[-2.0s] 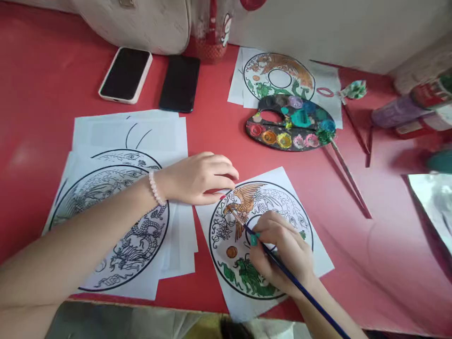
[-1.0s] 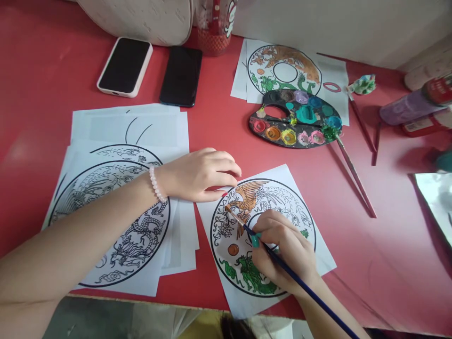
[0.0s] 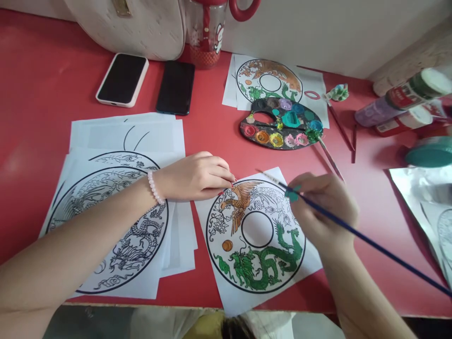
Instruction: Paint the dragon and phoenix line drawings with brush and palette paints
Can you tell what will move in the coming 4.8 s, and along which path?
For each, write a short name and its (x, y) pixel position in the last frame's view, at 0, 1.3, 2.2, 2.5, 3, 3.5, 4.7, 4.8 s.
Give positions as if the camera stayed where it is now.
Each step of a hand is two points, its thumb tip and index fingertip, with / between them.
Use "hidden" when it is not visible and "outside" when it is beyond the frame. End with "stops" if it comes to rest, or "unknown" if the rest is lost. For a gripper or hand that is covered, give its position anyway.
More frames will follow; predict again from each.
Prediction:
blue-handled paintbrush: (355, 232) (354, 222) (315, 250) (315, 251) (310, 255) (306, 253) (301, 251) (300, 253)
right hand: (287, 195)/(296, 194) (290, 189)/(303, 199) (252, 217)/(260, 224) (253, 218)/(260, 223) (251, 224)/(257, 230) (251, 226)/(257, 232) (254, 227)/(258, 231) (252, 228)/(256, 234)

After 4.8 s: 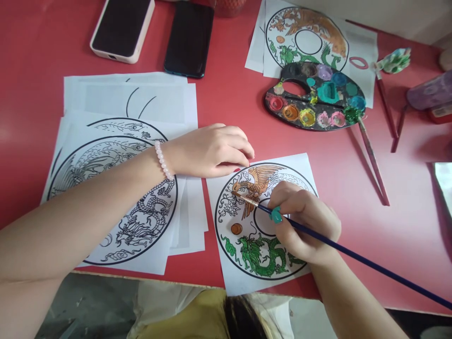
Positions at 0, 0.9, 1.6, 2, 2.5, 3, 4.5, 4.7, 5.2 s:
right hand: (276, 216)/(285, 223) (281, 217)/(291, 224) (279, 217)/(289, 225) (278, 216)/(288, 223) (279, 216)/(291, 225) (281, 217)/(290, 227) (281, 218)/(291, 227) (278, 214)/(286, 222) (272, 207)/(279, 215)

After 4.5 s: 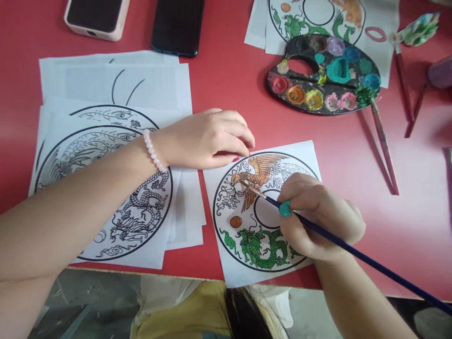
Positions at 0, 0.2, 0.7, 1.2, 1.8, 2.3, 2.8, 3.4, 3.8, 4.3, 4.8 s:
blue-handled paintbrush: (350, 249) (350, 248) (346, 247) (344, 247) (344, 247) (345, 247) (344, 244) (343, 243) (346, 240) (344, 236) (348, 233)
right hand: (283, 210)/(295, 220) (280, 206)/(289, 215) (273, 199)/(282, 208) (274, 200)/(282, 209) (276, 202)/(286, 213) (276, 202)/(286, 213) (274, 196)/(287, 206) (274, 196)/(284, 203) (277, 195)/(290, 203) (277, 195)/(288, 200) (284, 194)/(298, 202)

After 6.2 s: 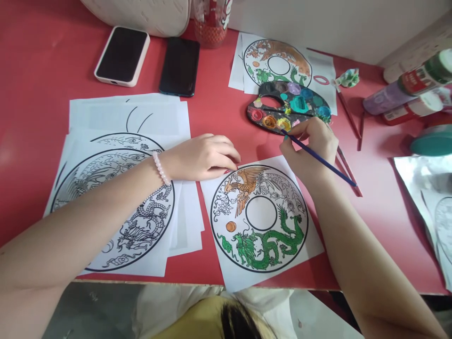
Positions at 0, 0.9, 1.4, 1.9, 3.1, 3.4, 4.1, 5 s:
blue-handled paintbrush: (313, 153) (339, 217) (332, 216) (330, 214) (326, 213) (324, 212) (329, 215) (358, 220)
right hand: (290, 141)/(291, 138) (269, 195)/(281, 197) (268, 195)/(278, 197) (268, 194)/(278, 195) (270, 195)/(279, 199) (270, 195)/(279, 201) (273, 196)/(283, 202) (288, 189)/(300, 195)

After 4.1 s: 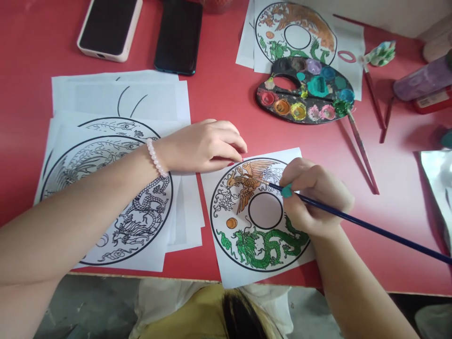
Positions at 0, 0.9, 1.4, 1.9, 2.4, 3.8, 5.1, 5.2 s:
blue-handled paintbrush: (352, 219) (391, 228) (365, 187) (364, 167) (357, 157) (352, 155) (367, 188) (358, 192)
left hand: (235, 162)/(244, 167) (236, 164)/(243, 167) (236, 163)/(243, 165) (238, 162)/(242, 164) (241, 159)/(244, 153) unknown
right hand: (283, 193)/(296, 201) (301, 186)/(317, 194) (314, 158)/(311, 159) (347, 140)/(308, 149) (333, 141)/(331, 141) (329, 137)/(321, 141) (310, 160)/(293, 175) (298, 165)/(289, 178)

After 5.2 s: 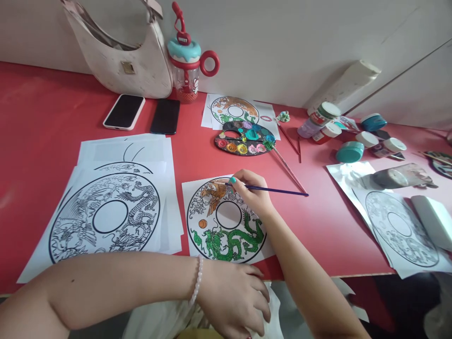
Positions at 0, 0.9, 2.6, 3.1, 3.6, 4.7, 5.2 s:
blue-handled paintbrush: (264, 188) (258, 175) (254, 212) (259, 212) (263, 203) (263, 205) (265, 205)
left hand: outside/(254, 331) outside/(251, 337) (254, 287)/(255, 288) (233, 271)/(222, 275) (195, 193)/(205, 178) (193, 189)/(204, 178) unknown
right hand: (231, 178)/(234, 187) (244, 159)/(239, 158) (223, 193)/(233, 204) (229, 188)/(238, 200) (233, 180)/(242, 192) stops

